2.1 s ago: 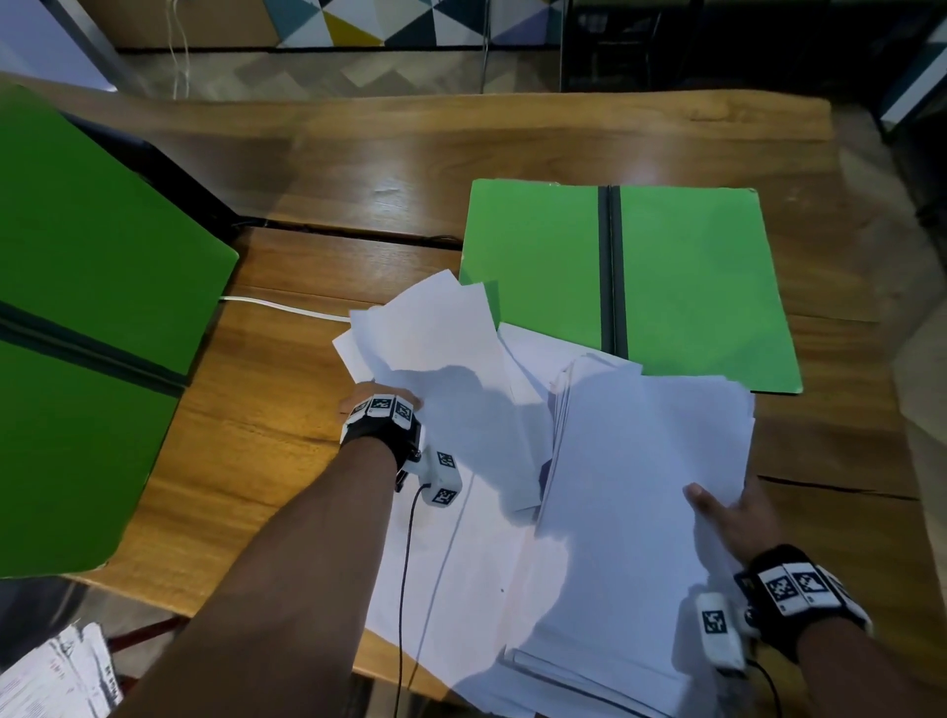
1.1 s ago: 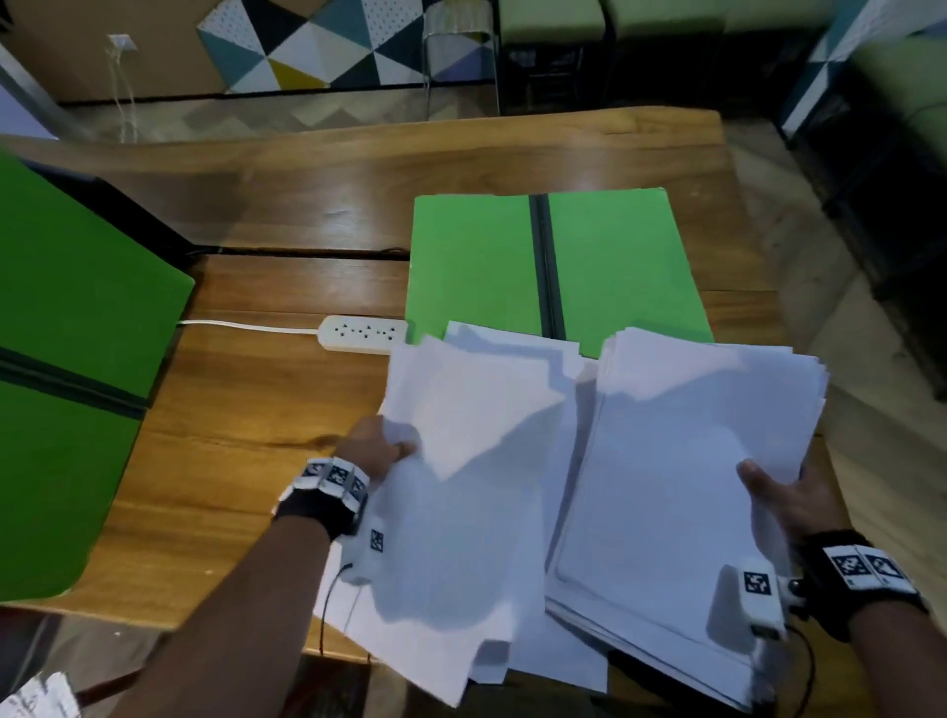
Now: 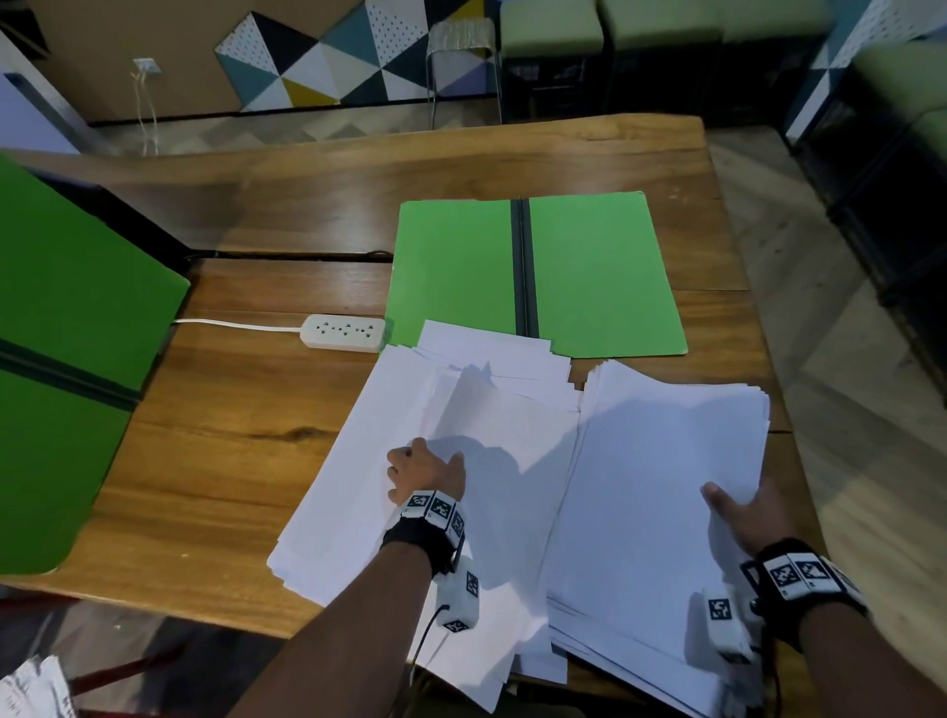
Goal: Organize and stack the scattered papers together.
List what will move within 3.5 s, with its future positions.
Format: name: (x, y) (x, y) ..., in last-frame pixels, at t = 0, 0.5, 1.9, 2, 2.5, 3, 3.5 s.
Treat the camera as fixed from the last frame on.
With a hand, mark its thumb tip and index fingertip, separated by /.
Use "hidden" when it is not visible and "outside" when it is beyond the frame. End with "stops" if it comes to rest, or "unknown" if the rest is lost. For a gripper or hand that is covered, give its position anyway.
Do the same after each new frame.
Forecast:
thick stack of white papers: (658, 518) (656, 518) (634, 519) (639, 517) (621, 520) stops
loose pile of white sheets: (451, 481) (451, 484) (421, 453) (421, 453) (457, 472) (447, 476) (445, 476)
left hand: (458, 454)/(421, 446) (471, 451)/(416, 449) (583, 439)/(539, 408) (589, 438)/(541, 401) (455, 399)/(428, 380) (417, 427)/(351, 409) (416, 423)/(361, 397)
right hand: (703, 488)/(722, 472) (703, 488)/(725, 472) (736, 455)/(735, 460) (743, 451)/(745, 453) (675, 475)/(699, 466) stops

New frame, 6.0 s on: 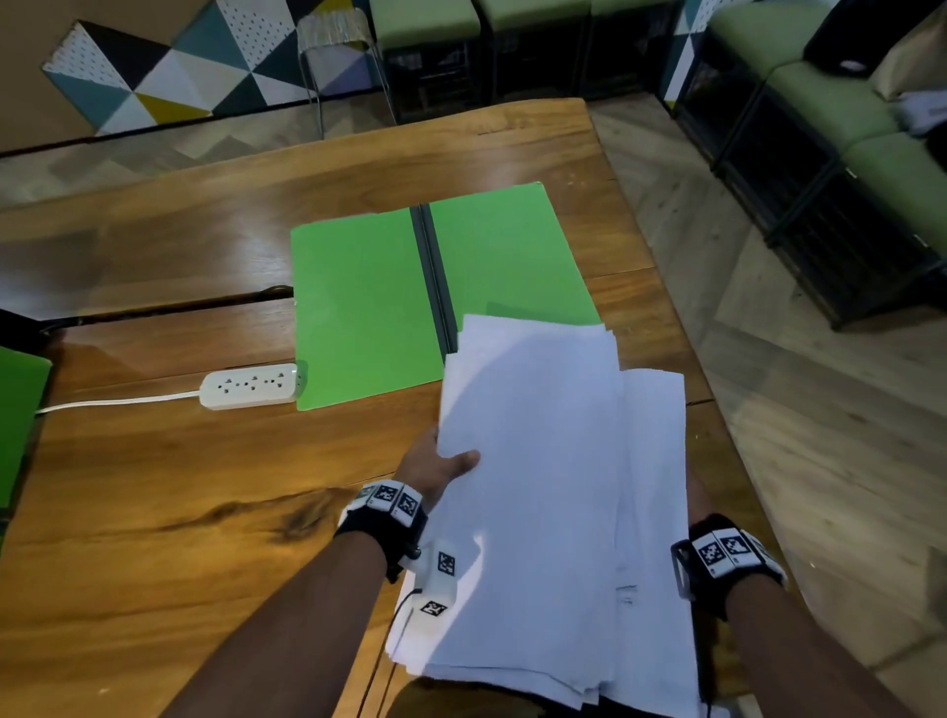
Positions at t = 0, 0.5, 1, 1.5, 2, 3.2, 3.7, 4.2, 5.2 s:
thick stack of white papers: (651, 526) (587, 523) (590, 524) (567, 510) (566, 504) (538, 510) (544, 517) (545, 514) (546, 503)
loose pile of white sheets: (521, 503) (405, 508) (390, 391) hidden hidden hidden hidden hidden hidden
left hand: (484, 460)/(464, 439) (359, 483)/(344, 465) (331, 403)/(320, 377) (506, 471)/(471, 421) (590, 349)/(572, 311) (454, 450)/(424, 433) (475, 469)/(440, 449) (479, 456)/(471, 448) (594, 386)/(572, 356)
right hand: (632, 443)/(621, 439) (625, 469)/(649, 445) (620, 467)/(643, 447) (641, 451)/(657, 438) (660, 435)/(663, 430) (597, 448)/(629, 421) (604, 446)/(623, 407) (611, 429)/(634, 403) (621, 428)/(622, 408)

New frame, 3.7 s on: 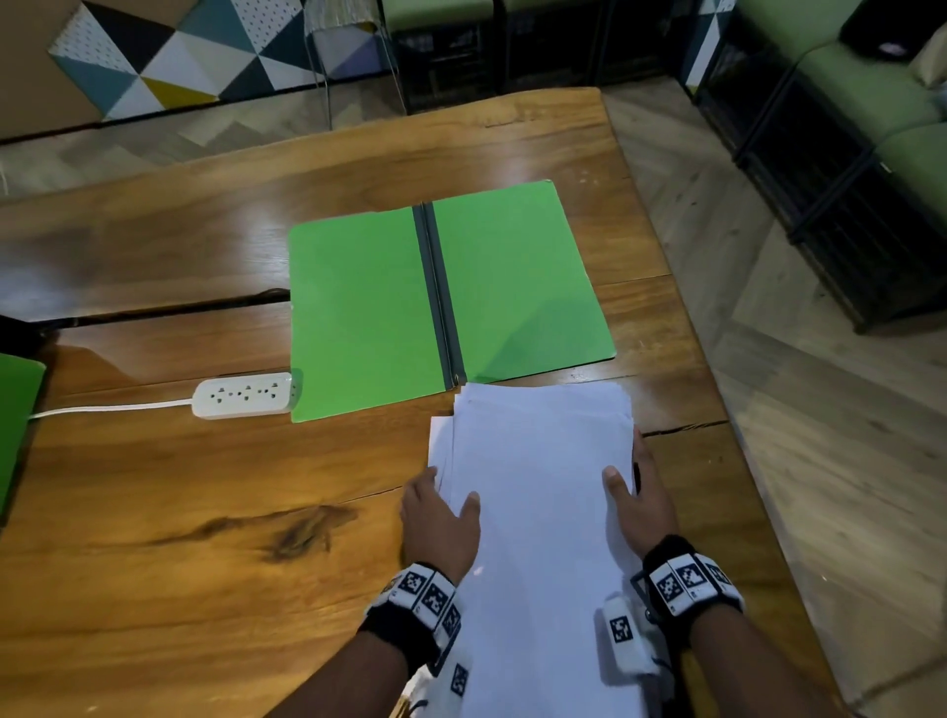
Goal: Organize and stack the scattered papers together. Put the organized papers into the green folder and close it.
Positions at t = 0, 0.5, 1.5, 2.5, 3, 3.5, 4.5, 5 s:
left hand: (472, 492)/(436, 468) (476, 478)/(469, 468) (600, 407)/(578, 371) (359, 494)/(371, 482) (442, 357)/(441, 384) (439, 396)/(447, 417) (437, 532)/(440, 530) (456, 555)/(447, 542)
right hand: (609, 470)/(631, 428) (616, 456)/(643, 426) (627, 458)/(629, 429) (580, 484)/(610, 449) (582, 486)/(611, 453) (609, 475)/(605, 477) (593, 486)/(603, 469) (593, 470)/(601, 466)

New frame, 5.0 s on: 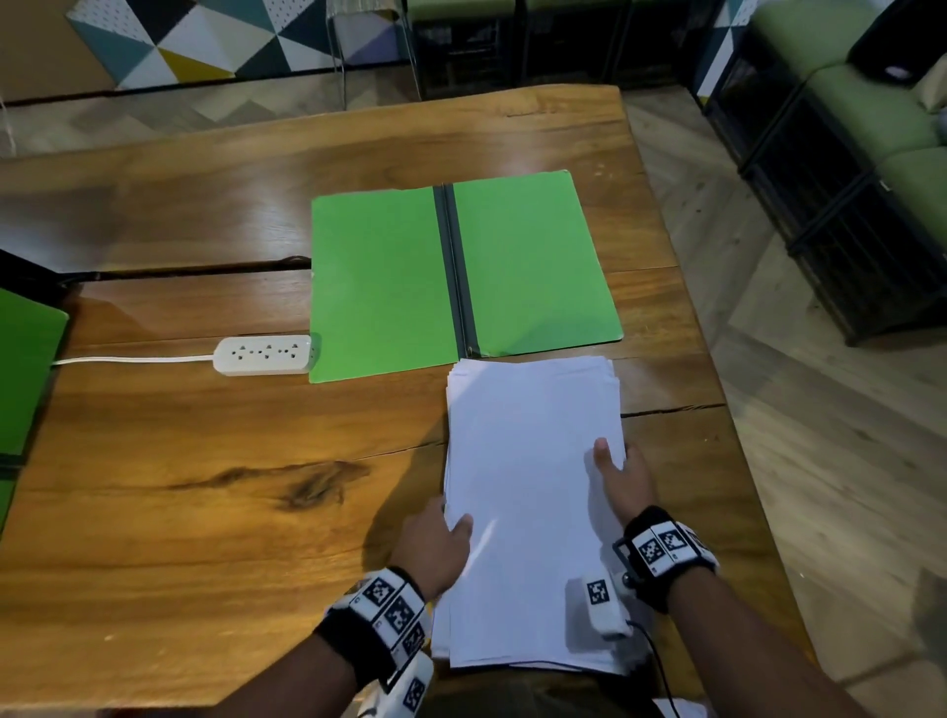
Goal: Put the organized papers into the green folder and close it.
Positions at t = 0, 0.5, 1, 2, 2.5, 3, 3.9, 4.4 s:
thick stack of white papers: (533, 508) (526, 480) (495, 351) (492, 367) (487, 359) (482, 362) (499, 288) (472, 323)
left hand: (464, 510)/(455, 500) (476, 410)/(439, 418) (450, 394)/(412, 369) (414, 298)/(378, 265) (426, 302)/(386, 265) (423, 300)/(381, 270) (435, 290)/(403, 277) (410, 314)/(359, 266)
right hand: (597, 440)/(603, 440) (587, 436)/(597, 417) (551, 377)/(589, 348) (574, 312)/(616, 249) (619, 280)/(610, 248) (629, 269)/(620, 249) (670, 220)/(642, 240) (526, 323)/(638, 245)

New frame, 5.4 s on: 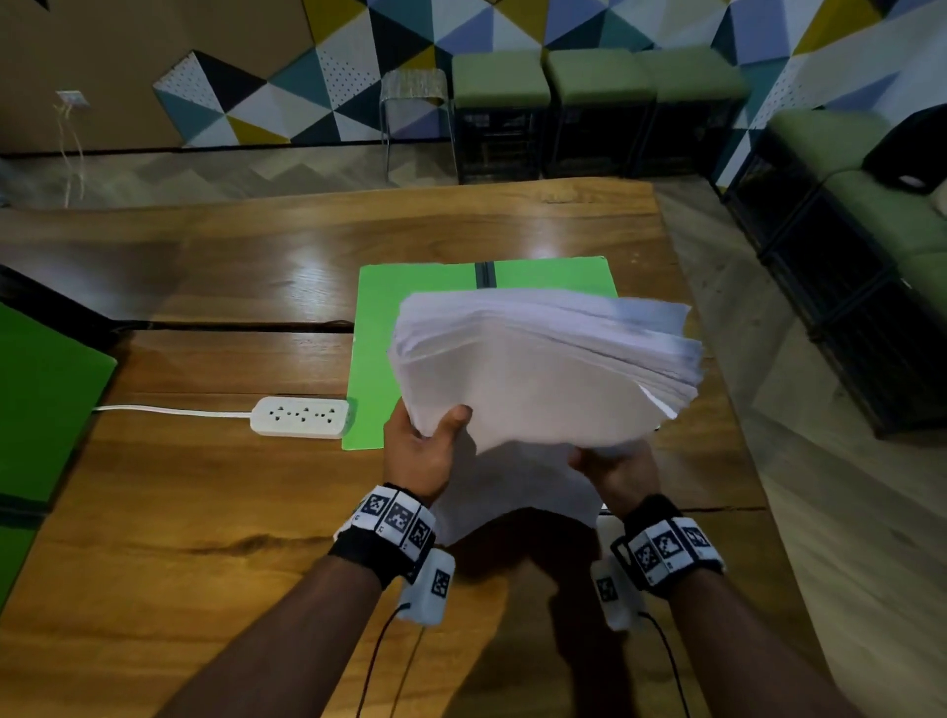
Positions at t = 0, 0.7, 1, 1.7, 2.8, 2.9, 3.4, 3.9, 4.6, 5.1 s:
thick stack of white papers: (536, 400) (579, 416) (626, 397) (614, 552) (580, 595) (578, 598) (579, 585) (582, 587) (602, 602) hidden
green folder with dark spine: (451, 284) (451, 284) (489, 342) (473, 576) (461, 592) (461, 592) (455, 586) (443, 612) (512, 696) (567, 638)
left hand: (469, 410)/(448, 392) (507, 360)/(502, 368) (487, 444)/(485, 409) (454, 698)/(457, 635) (523, 682)/(481, 605) (530, 696)/(482, 611) (311, 585)/(266, 589) (296, 586)/(283, 544) (495, 679)/(499, 638) (520, 646)/(447, 586)
right hand: (558, 456)/(572, 435) (633, 411)/(642, 397) (680, 395)/(690, 379) (667, 554)/(665, 529) (631, 621)/(683, 616) (636, 621)/(681, 615) (623, 616)/(668, 645) (641, 610)/(681, 635) (691, 580)/(688, 613) (617, 625)/(640, 624)

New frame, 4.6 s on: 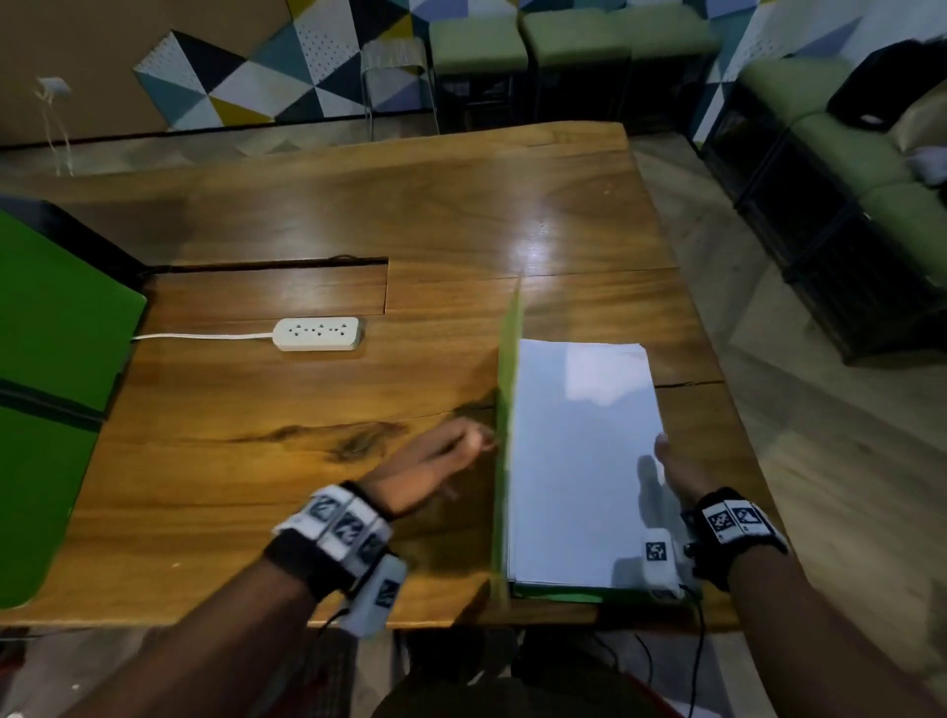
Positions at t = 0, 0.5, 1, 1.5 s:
green folder with dark spine: (506, 452) (555, 476) (322, 485) (300, 469)
left hand: (493, 439)/(496, 438) (517, 485)/(454, 456) (285, 518)/(221, 474) (256, 491)/(208, 446)
right hand: (654, 422)/(657, 465) (594, 457)/(617, 472) (370, 482)/(394, 455) (345, 463)/(382, 430)

